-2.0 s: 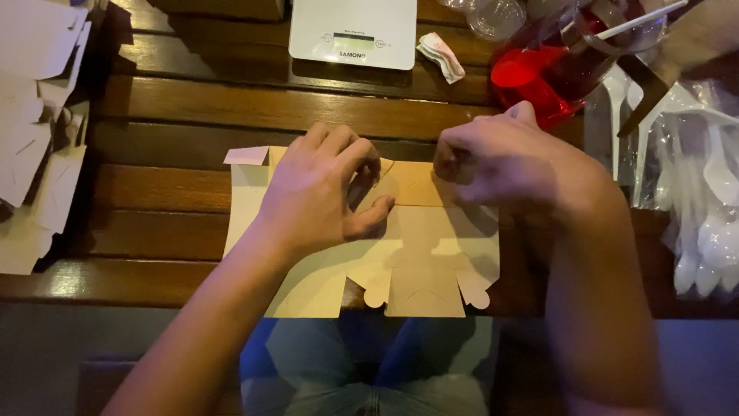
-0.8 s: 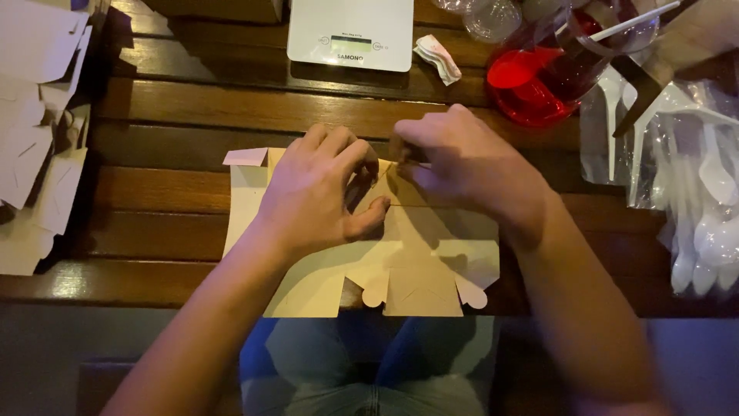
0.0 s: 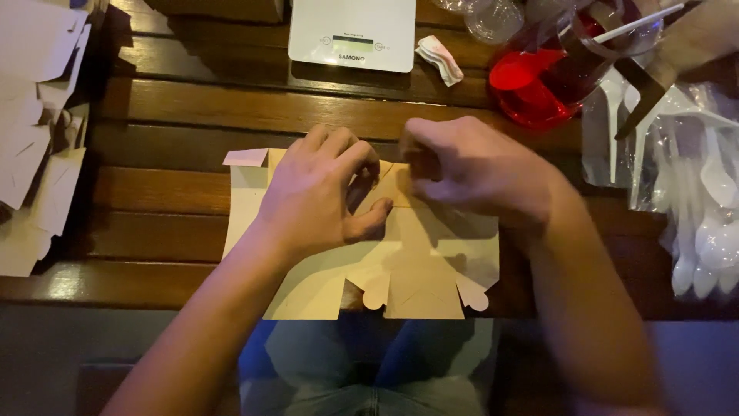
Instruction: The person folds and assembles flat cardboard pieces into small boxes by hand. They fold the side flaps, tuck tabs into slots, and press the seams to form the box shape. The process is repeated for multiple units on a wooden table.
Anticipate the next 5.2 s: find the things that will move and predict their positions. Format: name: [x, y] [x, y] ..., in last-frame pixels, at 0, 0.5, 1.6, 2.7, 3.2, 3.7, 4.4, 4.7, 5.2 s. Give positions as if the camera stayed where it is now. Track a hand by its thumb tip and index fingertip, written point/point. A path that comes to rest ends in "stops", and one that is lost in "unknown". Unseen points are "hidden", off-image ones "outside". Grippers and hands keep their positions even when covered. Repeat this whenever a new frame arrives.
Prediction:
right hand: [411, 194]/[410, 173] [406, 185]/[408, 176] [475, 165]/[461, 123] [468, 190]/[461, 164] [479, 183]/[468, 157] [484, 185]/[480, 157] [469, 186]/[460, 159] [485, 185]/[476, 156] [485, 179]/[482, 155]

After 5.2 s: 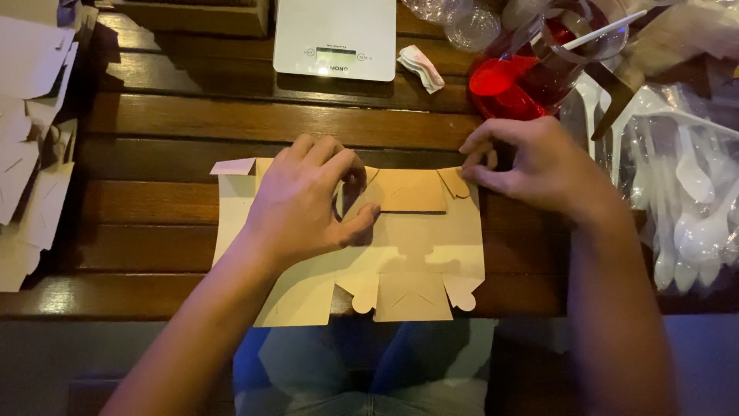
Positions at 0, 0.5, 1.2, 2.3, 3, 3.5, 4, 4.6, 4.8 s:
right hand: [468, 183]/[464, 159] [455, 193]/[443, 168] [448, 186]/[443, 163] [453, 202]/[450, 175] [446, 187]/[440, 176] [457, 184]/[455, 178] [463, 175]/[461, 169] [448, 186]/[456, 174] [462, 188]/[461, 172]

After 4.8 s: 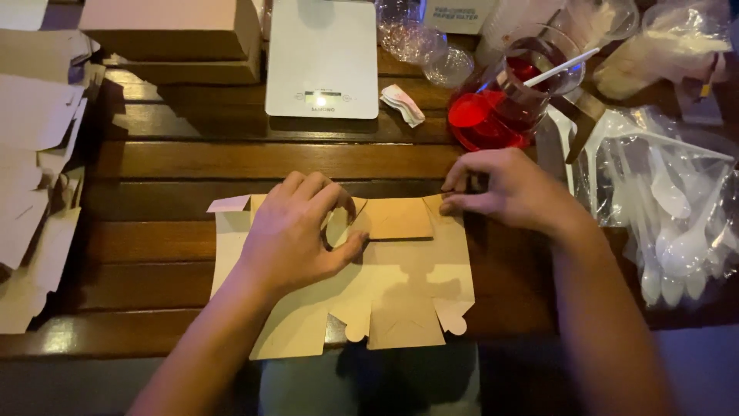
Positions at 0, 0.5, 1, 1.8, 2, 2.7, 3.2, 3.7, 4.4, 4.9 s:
flat brown cardboard box blank: [346, 268] [345, 268] [347, 269] [355, 258] [349, 236] [318, 111] [325, 197] [336, 234] [316, 238] [317, 240]
left hand: [362, 233]/[342, 218] [366, 234]/[343, 218] [366, 234]/[349, 208] [369, 198]/[368, 195] [350, 177]/[357, 168] [159, 116]/[115, 82] [174, 206]/[203, 169] [147, 261]/[210, 212] [238, 245]/[224, 195] [406, 192]/[408, 156]
right hand: [447, 213]/[446, 198] [429, 201]/[436, 191] [455, 173]/[461, 164] [469, 150]/[479, 145] [490, 128]/[494, 132] [401, 264]/[389, 237] [434, 230]/[426, 222] [430, 191]/[436, 118] [424, 192]/[421, 149] [431, 183]/[428, 168]

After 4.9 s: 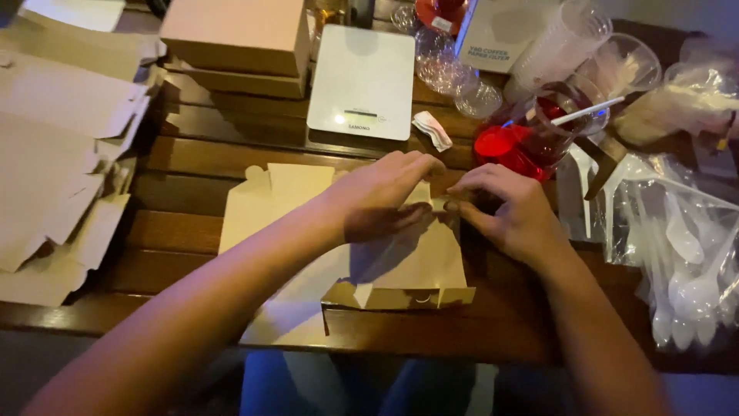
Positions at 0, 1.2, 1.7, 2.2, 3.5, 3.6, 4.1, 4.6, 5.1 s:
left hand: [429, 211]/[433, 178] [407, 239]/[416, 232] [410, 234]/[425, 227] [409, 236]/[433, 224] [409, 238]/[433, 226] [409, 238]/[432, 226] [410, 238]/[433, 224] [410, 239]/[436, 225] [411, 235]/[426, 225]
right hand: [453, 205]/[451, 191] [447, 214]/[447, 205] [443, 209]/[441, 202] [450, 206]/[447, 197] [444, 194]/[448, 193] [442, 195]/[447, 193] [452, 206]/[460, 202] [446, 211]/[450, 207] [443, 206]/[450, 201]

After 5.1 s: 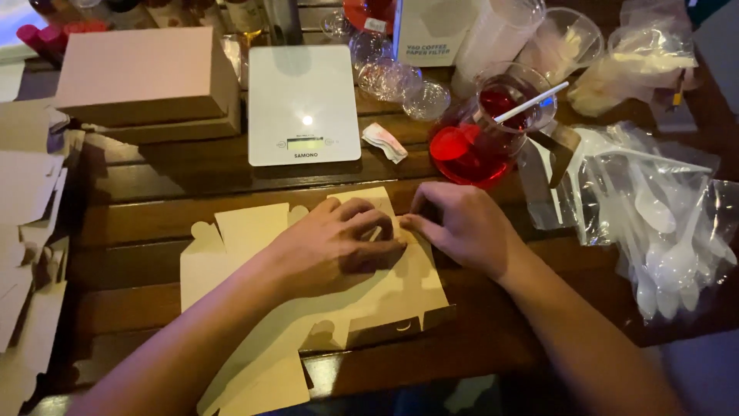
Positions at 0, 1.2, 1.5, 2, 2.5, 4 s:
right hand: [407, 221]/[413, 215] [398, 224]/[411, 218] [403, 214]/[411, 213] [402, 216]/[411, 213] [415, 230]/[420, 218] [418, 217]/[431, 209]

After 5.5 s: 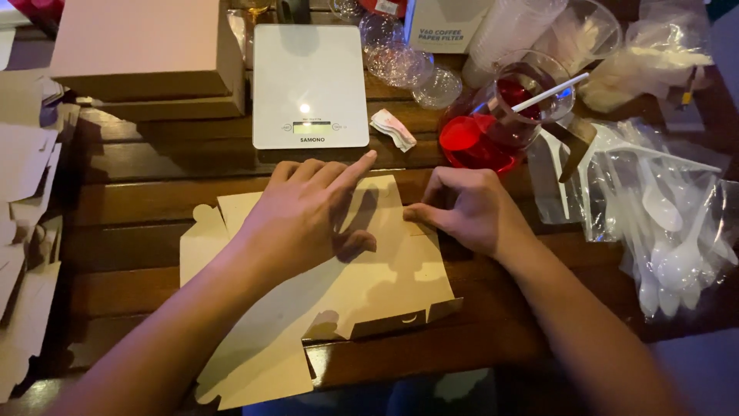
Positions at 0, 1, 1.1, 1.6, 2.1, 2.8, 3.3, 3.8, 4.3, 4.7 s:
left hand: [366, 245]/[373, 155] [378, 245]/[369, 230] [365, 245]/[368, 238] [345, 238]/[340, 231] [341, 237]/[336, 223] [325, 231]/[320, 206] [326, 232]/[327, 213] [350, 248]/[335, 235] [355, 261]/[353, 249] [369, 254]/[355, 248]
right hand: [408, 209]/[426, 203] [418, 196]/[424, 192] [415, 197]/[421, 193] [397, 232]/[406, 223] [384, 238]/[381, 228] [366, 235]/[363, 231] [366, 240]/[357, 230] [393, 240]/[396, 230] [400, 238]/[400, 225] [394, 240]/[400, 230]

